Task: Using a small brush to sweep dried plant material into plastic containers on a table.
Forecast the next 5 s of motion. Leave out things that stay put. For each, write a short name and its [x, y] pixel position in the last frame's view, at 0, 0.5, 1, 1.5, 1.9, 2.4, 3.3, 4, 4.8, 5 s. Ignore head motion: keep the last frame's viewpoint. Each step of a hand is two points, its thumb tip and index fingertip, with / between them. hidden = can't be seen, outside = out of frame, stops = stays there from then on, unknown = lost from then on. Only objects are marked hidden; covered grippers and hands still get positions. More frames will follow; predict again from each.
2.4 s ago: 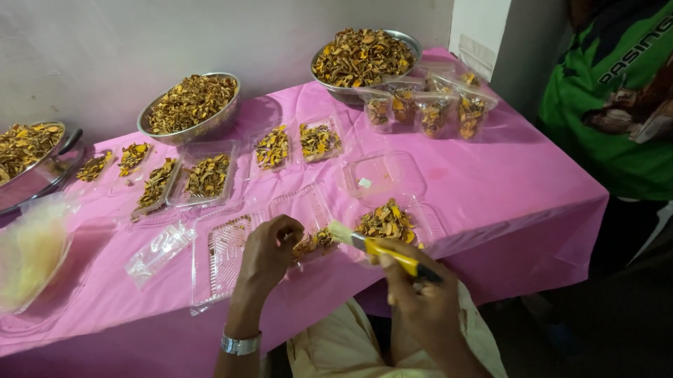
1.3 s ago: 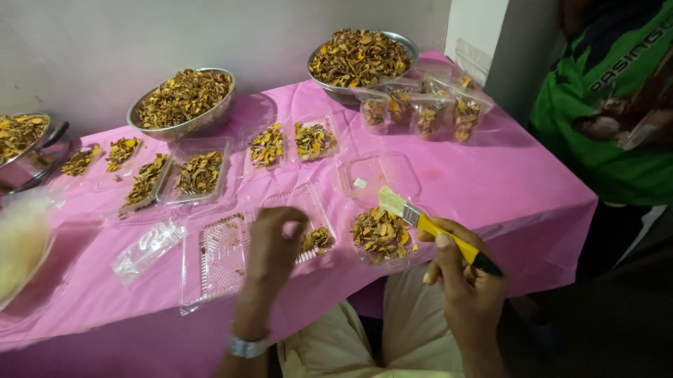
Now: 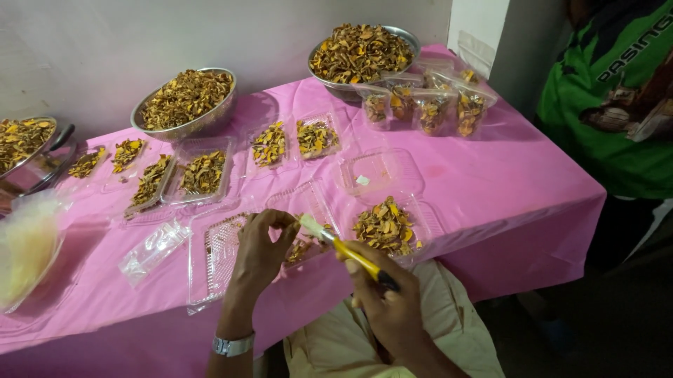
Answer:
yellow-handled paintbrush: [347, 251] [341, 248] [441, 223] [424, 235] [413, 243] [402, 245] [391, 245] [387, 237] [426, 234] [423, 235]
left hand: [297, 231]/[294, 229] [294, 227]/[293, 228] [369, 222]/[372, 224] [303, 251]/[300, 237] [305, 243]/[307, 245] [291, 239]/[297, 247] [298, 238]/[301, 241] [305, 227]/[308, 223] [286, 252]/[291, 234] [286, 249]/[292, 240]
right hand: [352, 268]/[345, 244] [344, 262]/[336, 245] [451, 233]/[441, 217] [434, 244]/[424, 229] [421, 251]/[412, 235] [407, 252]/[399, 235] [394, 255]/[388, 238] [392, 249]/[389, 231] [433, 244]/[424, 227] [431, 244]/[423, 227]

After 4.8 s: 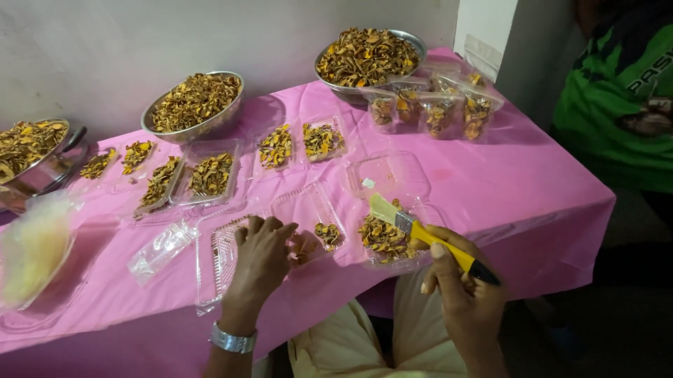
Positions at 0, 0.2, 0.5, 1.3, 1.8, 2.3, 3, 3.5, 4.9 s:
yellow-handled paintbrush: [431, 238] [428, 240] [426, 242] [407, 246] [340, 241] [441, 217] [440, 227] [433, 232] [355, 238]
dried plant slice: hidden hidden hidden hidden [292, 207] [370, 218] hidden hidden hidden
left hand: [291, 255]/[296, 237] [291, 251]/[298, 243] [299, 238]/[295, 244] [303, 240]/[301, 246] [296, 213]/[299, 212] [360, 222]/[367, 219] [301, 265]/[298, 246] [306, 254]/[301, 257] [295, 219]/[296, 219]
right hand: [438, 248]/[429, 231] [436, 249]/[428, 232] [431, 250]/[422, 231] [411, 258]/[406, 238] [347, 260]/[342, 238] [446, 234]/[440, 213] [449, 238]/[439, 218] [439, 243]/[431, 225] [358, 262]/[355, 234]

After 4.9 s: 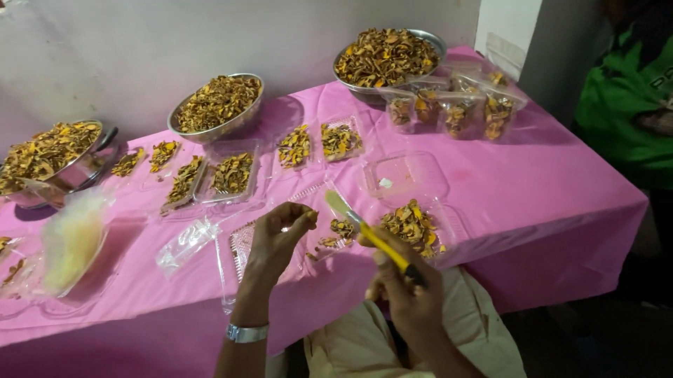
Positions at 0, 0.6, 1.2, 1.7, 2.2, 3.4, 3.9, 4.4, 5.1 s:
yellow-handled paintbrush: [373, 236] [467, 220] [465, 227] [461, 230] [453, 234] [430, 231] hidden hidden [466, 248]
left hand: [314, 218]/[315, 218] [382, 220]/[387, 224] [317, 258]/[316, 247] [315, 246]/[311, 257] [321, 241]/[321, 249] [350, 224]/[354, 221] [325, 227]/[329, 213] [338, 233]/[336, 221] [319, 228]/[324, 233]
right hand: [377, 260]/[373, 232] [478, 232]/[465, 215] [472, 236]/[461, 220] [469, 240]/[457, 223] [462, 245]/[450, 228] [435, 245]/[432, 222] unknown

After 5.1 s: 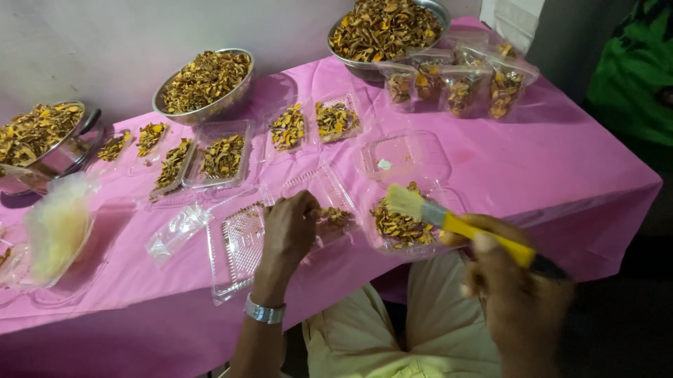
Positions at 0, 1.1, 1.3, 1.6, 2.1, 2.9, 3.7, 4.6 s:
yellow-handled paintbrush: [470, 231] [457, 214] [459, 217] [451, 219] [451, 221] [354, 230] [482, 208] [469, 214]
left hand: [314, 210]/[319, 215] [369, 204]/[378, 200] [313, 200]/[317, 195] [316, 214]/[317, 205] [324, 221]/[328, 209] [305, 210]/[307, 205] [387, 205]/[390, 204] [323, 212]/[330, 217]
right hand: [481, 239]/[467, 223] [464, 222]/[453, 207] [466, 224]/[455, 209] [458, 228]/[447, 211] [459, 230]/[447, 212] [357, 241]/[348, 222] [491, 216]/[479, 198] [477, 224]/[465, 207]

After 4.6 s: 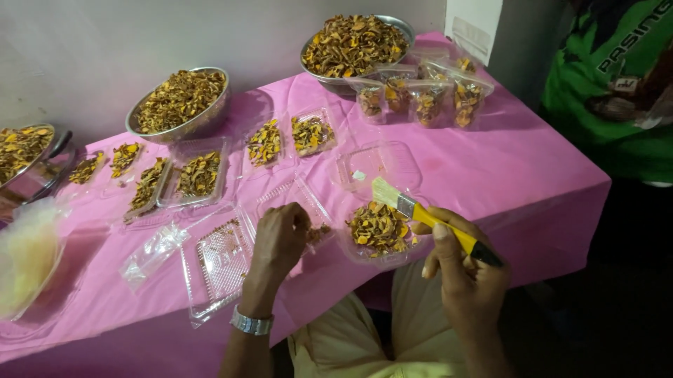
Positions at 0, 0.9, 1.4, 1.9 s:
yellow-handled paintbrush: [433, 220] [342, 241] [411, 216] [446, 215]
dried plant slice: hidden [293, 212] [342, 209] hidden
left hand: [301, 225]/[308, 230] [293, 217]/[293, 214] [343, 214]/[339, 210] [368, 212]/[366, 217]
right hand: [440, 230]/[429, 214] [351, 249]/[340, 234] [419, 229]/[411, 211] [460, 227]/[447, 209]

